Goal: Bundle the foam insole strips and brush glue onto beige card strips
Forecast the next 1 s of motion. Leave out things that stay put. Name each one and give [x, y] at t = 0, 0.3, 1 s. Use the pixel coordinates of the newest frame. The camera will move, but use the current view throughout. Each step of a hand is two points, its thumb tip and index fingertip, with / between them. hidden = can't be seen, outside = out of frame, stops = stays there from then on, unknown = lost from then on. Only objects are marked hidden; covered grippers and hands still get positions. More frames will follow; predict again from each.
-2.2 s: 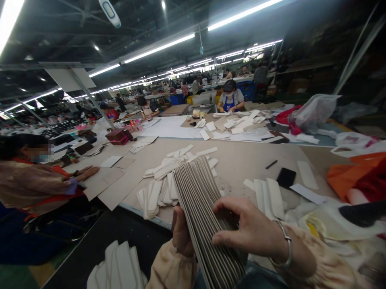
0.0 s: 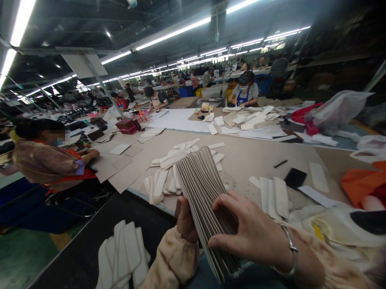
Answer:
right hand: [213, 242]/[217, 216] [215, 243]/[219, 218] [229, 226]/[216, 192]

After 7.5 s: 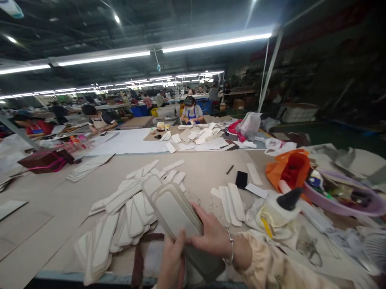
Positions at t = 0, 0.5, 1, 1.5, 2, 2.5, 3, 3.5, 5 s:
stack of foam insole strips: [182, 226] [207, 202] [205, 194] [220, 196] [227, 203] [252, 233] [253, 266] outside [258, 283]
left hand: [182, 227]/[182, 215] [172, 247]/[171, 239] [201, 218]/[191, 214] [227, 203]/[218, 191] [228, 187]/[214, 180] [216, 207]/[226, 201] [204, 224]/[216, 217] [195, 238]/[212, 231] [200, 239]/[222, 235]
right hand: [187, 244]/[187, 203] [214, 208]/[212, 200] [213, 204]/[211, 198] [221, 206]/[219, 193] [221, 194]/[218, 186] [253, 228]/[237, 215] [260, 267]/[229, 230] outside/[228, 253] [261, 269]/[235, 214]

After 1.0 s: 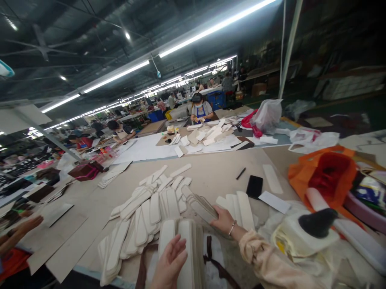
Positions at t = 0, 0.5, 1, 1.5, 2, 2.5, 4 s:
stack of foam insole strips: [203, 209] [219, 212] [219, 228] outside outside outside outside
left hand: [182, 248]/[179, 237] [224, 225]/[216, 207] [218, 209]/[207, 196] [194, 239]/[204, 236] [160, 274]/[175, 267] outside outside
right hand: [211, 222]/[211, 213] [221, 225]/[219, 208] [214, 215]/[213, 204] outside/[206, 264] outside outside outside/[174, 286]

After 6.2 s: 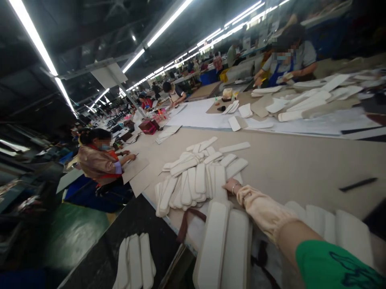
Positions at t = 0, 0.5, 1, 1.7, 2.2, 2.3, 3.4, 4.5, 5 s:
stack of foam insole strips: hidden [206, 280] outside [238, 260] [238, 257] [238, 258] [234, 258] [237, 263] [237, 263]
single white foam strip: [220, 183] [264, 214] hidden hidden hidden hidden hidden hidden hidden
brown fabric tie strap: [262, 258] [262, 258] [262, 258] [262, 258] [262, 258] [262, 258] [262, 258] [278, 285] [271, 283]
right hand: [222, 181]/[224, 182] [267, 207]/[254, 200] outside [236, 268]/[255, 247] [237, 272]/[254, 248] [239, 274]/[254, 247] [228, 271]/[235, 243] outside outside

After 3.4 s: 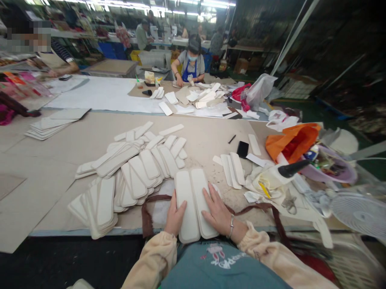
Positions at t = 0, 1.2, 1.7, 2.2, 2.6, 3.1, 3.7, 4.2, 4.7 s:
brown fabric tie strap: [238, 213] [221, 203] [220, 202] [233, 201] [164, 153] [166, 193] [179, 201] [184, 194] [186, 196]
left hand: [185, 200]/[177, 190] [149, 204]/[148, 203] [136, 215]/[130, 214] [147, 205]/[148, 197] [182, 190]/[177, 184] [173, 197]/[169, 194] [185, 205]/[183, 192] [182, 197]/[180, 206] [184, 196]/[181, 202]
right hand: [204, 211]/[205, 188] [242, 209]/[241, 209] [273, 200]/[266, 198] [306, 170]/[298, 163] [166, 185]/[155, 180] [189, 189]/[182, 188] [182, 202]/[179, 205] [194, 200]/[185, 189] [186, 199]/[181, 197]

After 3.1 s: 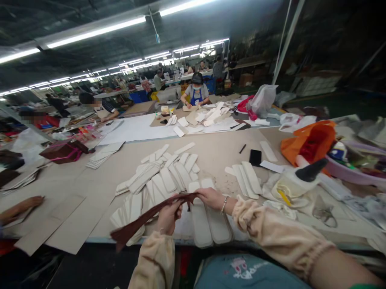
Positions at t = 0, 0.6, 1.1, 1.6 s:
brown fabric tie strap: [178, 199] [190, 206] [194, 201] [196, 203]
left hand: [182, 201]/[181, 200] [194, 209]/[193, 199] [193, 203]/[192, 212] [194, 202]/[193, 209]
right hand: [198, 197]/[193, 196] [193, 207]/[190, 210] [203, 206]/[194, 197] [197, 206]/[193, 204]

